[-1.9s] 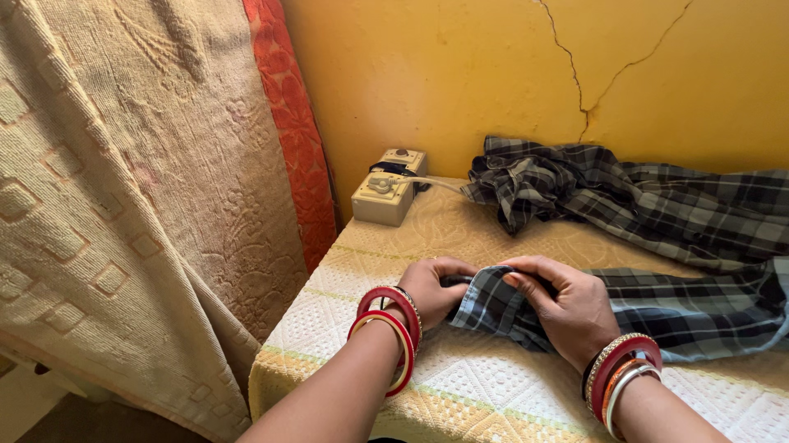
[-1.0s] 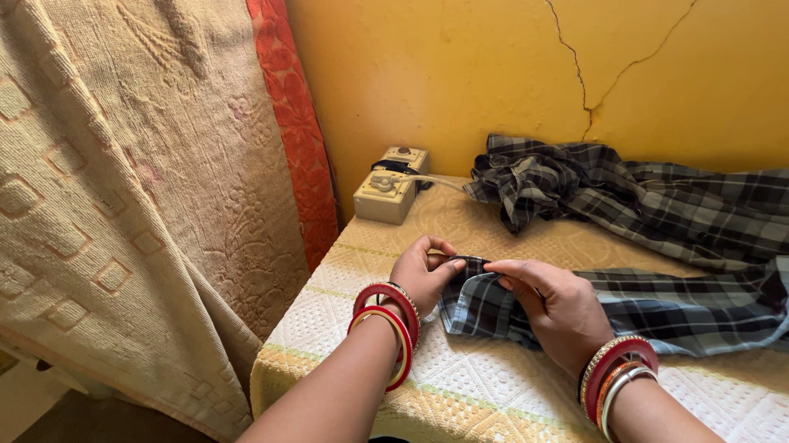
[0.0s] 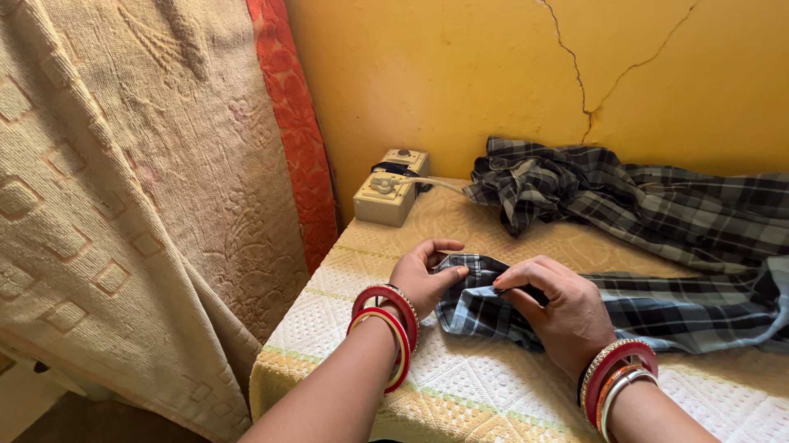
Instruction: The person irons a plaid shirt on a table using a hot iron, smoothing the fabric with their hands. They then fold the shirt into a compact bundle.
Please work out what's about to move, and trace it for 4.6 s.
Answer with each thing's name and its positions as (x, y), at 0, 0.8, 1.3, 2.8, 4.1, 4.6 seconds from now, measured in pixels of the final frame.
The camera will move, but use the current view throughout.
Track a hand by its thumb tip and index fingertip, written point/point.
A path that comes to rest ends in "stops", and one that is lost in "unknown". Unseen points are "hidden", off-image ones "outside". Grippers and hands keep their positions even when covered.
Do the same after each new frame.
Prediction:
left hand: (463, 272)/(461, 251) (475, 270)/(470, 271) (465, 272)/(473, 270) (467, 275)/(473, 276) stops
right hand: (503, 294)/(502, 283) (504, 287)/(499, 270) (480, 281)/(476, 270) (482, 283)/(487, 278) stops

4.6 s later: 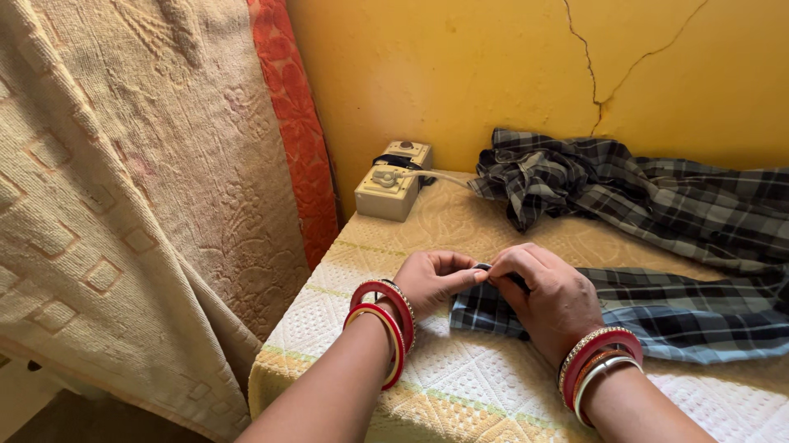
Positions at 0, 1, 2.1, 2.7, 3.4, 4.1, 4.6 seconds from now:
dark plaid shirt: (684, 219) (694, 219) (724, 235) (740, 236) (715, 230) (703, 226) (702, 227)
left hand: (481, 277)/(479, 274) (471, 273)/(464, 265) (456, 234)/(462, 215) (526, 320)/(517, 291) (445, 262)/(429, 257) (449, 266)/(440, 262) (435, 261)/(428, 243)
right hand: (492, 280)/(499, 272) (493, 282)/(486, 257) (691, 298)/(718, 283) (644, 356)/(649, 311) (658, 296)/(659, 294) (609, 281)/(608, 273) (609, 282)/(605, 276)

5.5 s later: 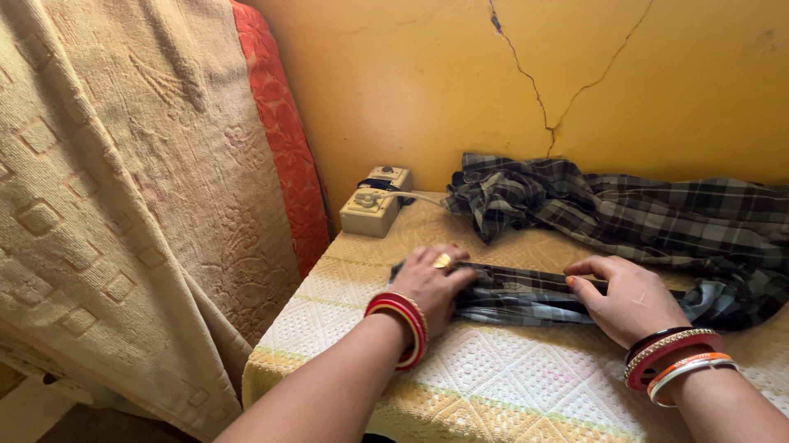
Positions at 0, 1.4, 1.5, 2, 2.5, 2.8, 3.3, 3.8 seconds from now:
dark plaid shirt: (629, 229) (627, 229) (629, 229) (629, 225) (647, 230) (648, 232) (651, 232) (658, 232)
left hand: (448, 290)/(480, 264) (428, 292)/(419, 283) (425, 289)/(417, 285) (419, 272)/(403, 261) (536, 314)/(516, 276) (520, 284)/(496, 269) (527, 293)/(505, 261) (607, 303)/(589, 283)
right hand: (575, 278)/(576, 273) (561, 282)/(564, 277) (561, 283)/(564, 279) (579, 296)/(579, 287) (559, 316)/(547, 285) (677, 282)/(658, 265) (762, 284)/(761, 309) (706, 255)/(703, 289)

